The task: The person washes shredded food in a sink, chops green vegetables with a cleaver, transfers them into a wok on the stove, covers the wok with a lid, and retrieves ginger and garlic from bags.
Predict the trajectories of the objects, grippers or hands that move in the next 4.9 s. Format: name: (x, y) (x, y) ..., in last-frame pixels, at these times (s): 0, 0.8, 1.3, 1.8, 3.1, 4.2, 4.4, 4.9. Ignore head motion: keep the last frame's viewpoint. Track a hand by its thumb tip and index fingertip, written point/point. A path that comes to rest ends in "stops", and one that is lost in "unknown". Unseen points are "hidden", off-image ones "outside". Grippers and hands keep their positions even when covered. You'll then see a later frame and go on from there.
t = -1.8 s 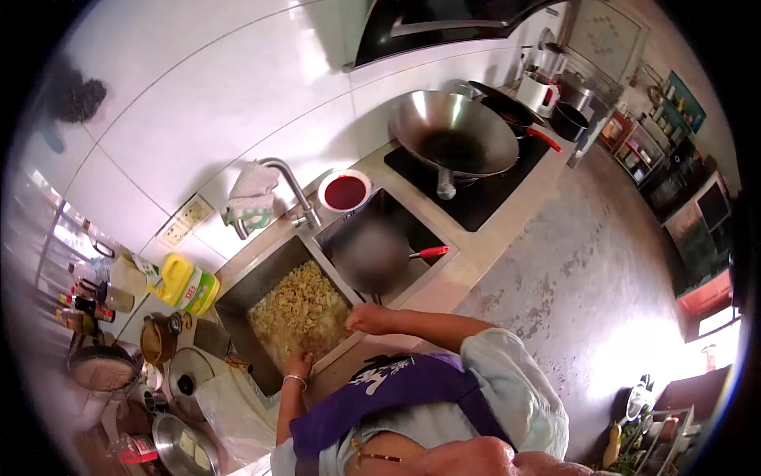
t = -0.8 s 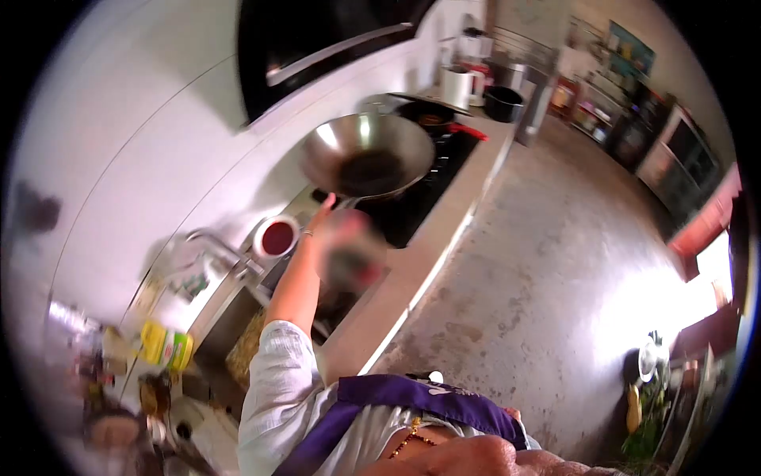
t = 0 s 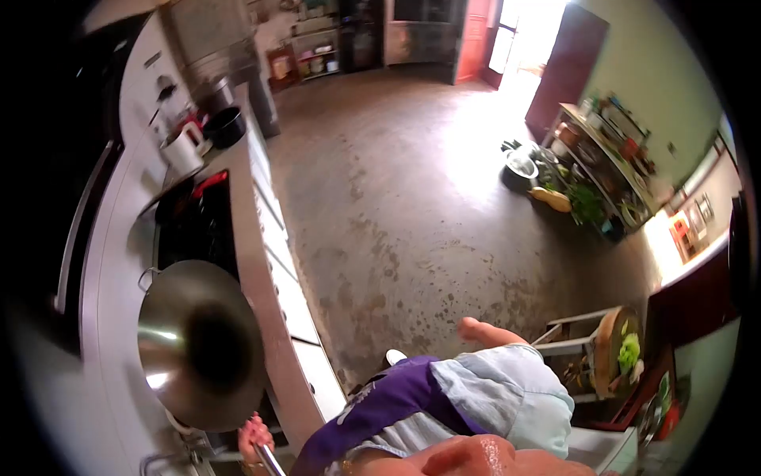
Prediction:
large steel wok: (202, 345) outside stops
left hand: (244, 420)/(253, 414) outside outside outside stops
right hand: (468, 336)/(468, 335) (206, 443)/(199, 443) outside/(197, 475) (226, 467)/(217, 462) (295, 413)/(290, 414) stops

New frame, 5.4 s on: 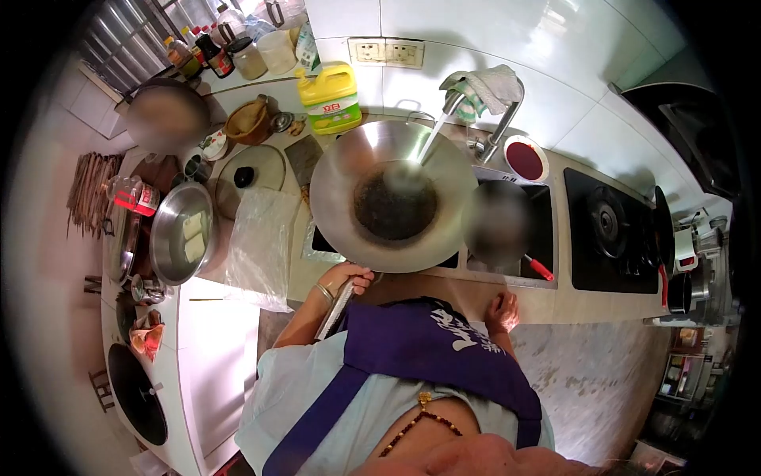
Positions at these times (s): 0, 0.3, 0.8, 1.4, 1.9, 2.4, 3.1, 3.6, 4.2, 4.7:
large steel wok: (394, 198) (390, 197) (390, 196) (389, 195) (388, 191) (380, 180) (421, 206) (555, 256) (652, 250) (658, 228)
left hand: (365, 271)/(366, 270) (366, 270)/(367, 268) (366, 269)/(368, 270) (365, 270)/(368, 270) (366, 267)/(367, 268) (366, 264)/(368, 268) (379, 288)/(380, 287) (477, 332)/(473, 337) (600, 270)/(596, 278) (622, 241)/(619, 250)
right hand: (499, 299)/(501, 295) (498, 299)/(501, 295) (499, 299)/(501, 295) (499, 298)/(501, 294) (489, 219)/(490, 209) (464, 137)/(462, 130) (486, 226)/(482, 224) (576, 265)/(572, 267) (650, 274)/(648, 275) (655, 264)/(652, 263)

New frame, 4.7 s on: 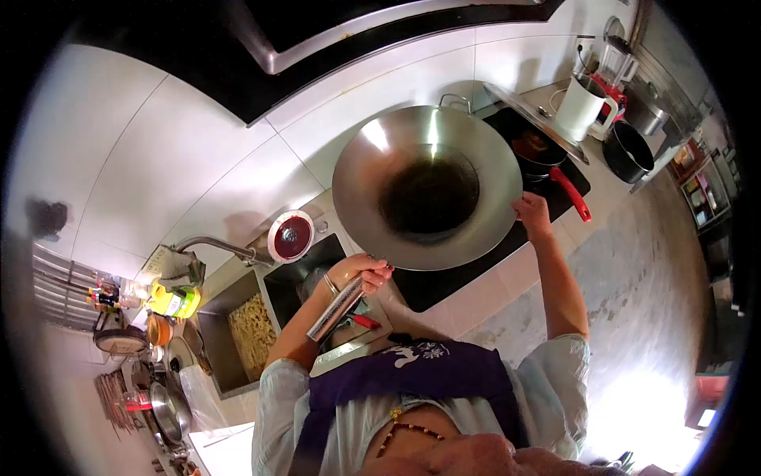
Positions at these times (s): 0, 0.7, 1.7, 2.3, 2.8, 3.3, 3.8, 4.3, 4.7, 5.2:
left hand: (382, 258)/(386, 271) (360, 257)/(371, 264) (322, 411)/(330, 408) outside outside outside outside outside outside outside
right hand: (514, 199)/(509, 201) (507, 205)/(502, 207) (365, 370)/(363, 371) outside outside outside outside outside outside outside

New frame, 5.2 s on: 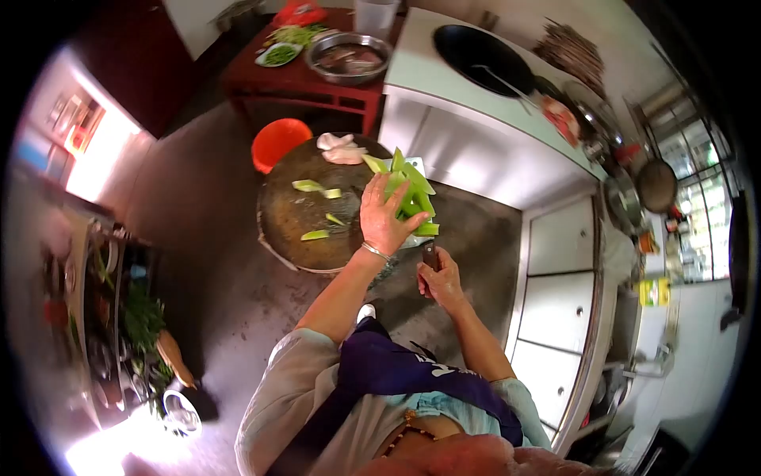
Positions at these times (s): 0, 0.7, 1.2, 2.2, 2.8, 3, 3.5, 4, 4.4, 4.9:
cleaver with wooden handle: (421, 236) (556, 398) outside outside (553, 442) (543, 420) (487, 402) (468, 394) (469, 391) (473, 379)
pile of sliced green vegetables: (407, 193) (568, 360) (591, 464) (589, 463) (589, 463) (589, 463) hidden hidden hidden hidden
single green vegetable slice: hidden hidden hidden hidden (494, 343) (494, 343) (494, 343) (493, 340) (488, 343) (474, 322)
left hand: (423, 214)/(408, 184) (577, 400)/(593, 383) outside (612, 468)/(613, 466) (554, 438)/(553, 428) (546, 420)/(545, 409) (499, 356)/(493, 356) (490, 341)/(490, 337) (486, 344)/(486, 339) (473, 322)/(472, 317)
right hand: (421, 264)/(422, 255) (546, 418)/(549, 411) outside outside (541, 473)/(544, 466) (535, 455)/(538, 447) (489, 415)/(486, 418) (476, 398)/(474, 399) stops

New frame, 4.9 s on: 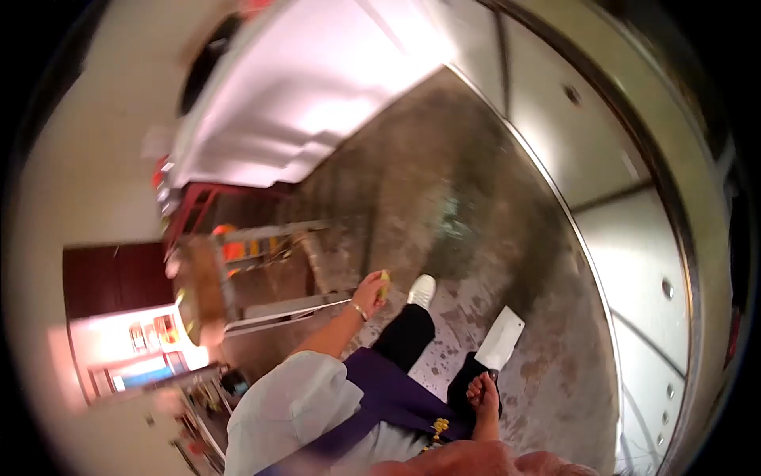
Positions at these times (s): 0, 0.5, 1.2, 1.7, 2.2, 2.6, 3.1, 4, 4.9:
cleaver with wooden handle: (499, 340) (329, 337) (189, 298) (190, 296) (188, 303) (178, 296) (179, 284) (190, 319) (170, 312)
small handful of green vegetable slices: (185, 303) (185, 303) (183, 293) (182, 301) (177, 300) (173, 298) (186, 281) (191, 315) (167, 322)
single green vegetable slice: (384, 283) (183, 344) hidden hidden hidden hidden hidden hidden hidden
left hand: (386, 282)/(388, 273) (189, 338)/(191, 341) (170, 298)/(169, 296) (173, 307)/(167, 301) (169, 303)/(160, 299) (162, 298)/(157, 298) (176, 288)/(174, 280) (181, 318)/(180, 318) (156, 329)/(156, 324)
right hand: (487, 374)/(484, 380) (333, 401)/(344, 404) (185, 326)/(190, 327) (186, 324)/(191, 323) (185, 331)/(188, 331) (175, 327)/(179, 326) (175, 312)/(180, 311) (186, 342)/(189, 341) (160, 325)/(159, 316)

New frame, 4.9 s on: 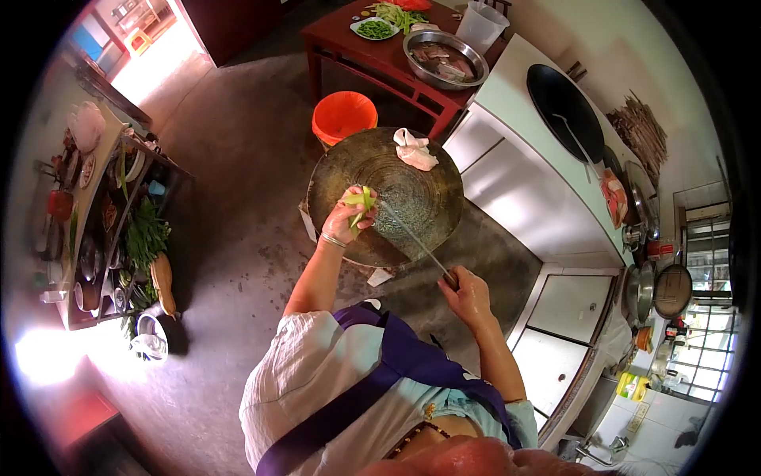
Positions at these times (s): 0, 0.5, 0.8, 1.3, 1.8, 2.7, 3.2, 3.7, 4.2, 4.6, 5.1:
cleaver with wooden handle: (413, 237) (395, 201) (399, 206) (399, 206) hidden hidden hidden hidden hidden hidden hidden
small handful of green vegetable slices: (360, 203) (337, 221) (433, 254) (558, 433) outside outside hidden hidden hidden hidden hidden
left hand: (362, 206)/(359, 194) (339, 223)/(338, 208) (433, 262)/(438, 245) (557, 435)/(562, 431) outside outside outside outside outside outside outside
right hand: (442, 281)/(454, 276) (423, 247)/(426, 236) (466, 298)/(471, 285) (439, 461)/(438, 460) (404, 469)/(401, 466) outside outside outside outside outside outside

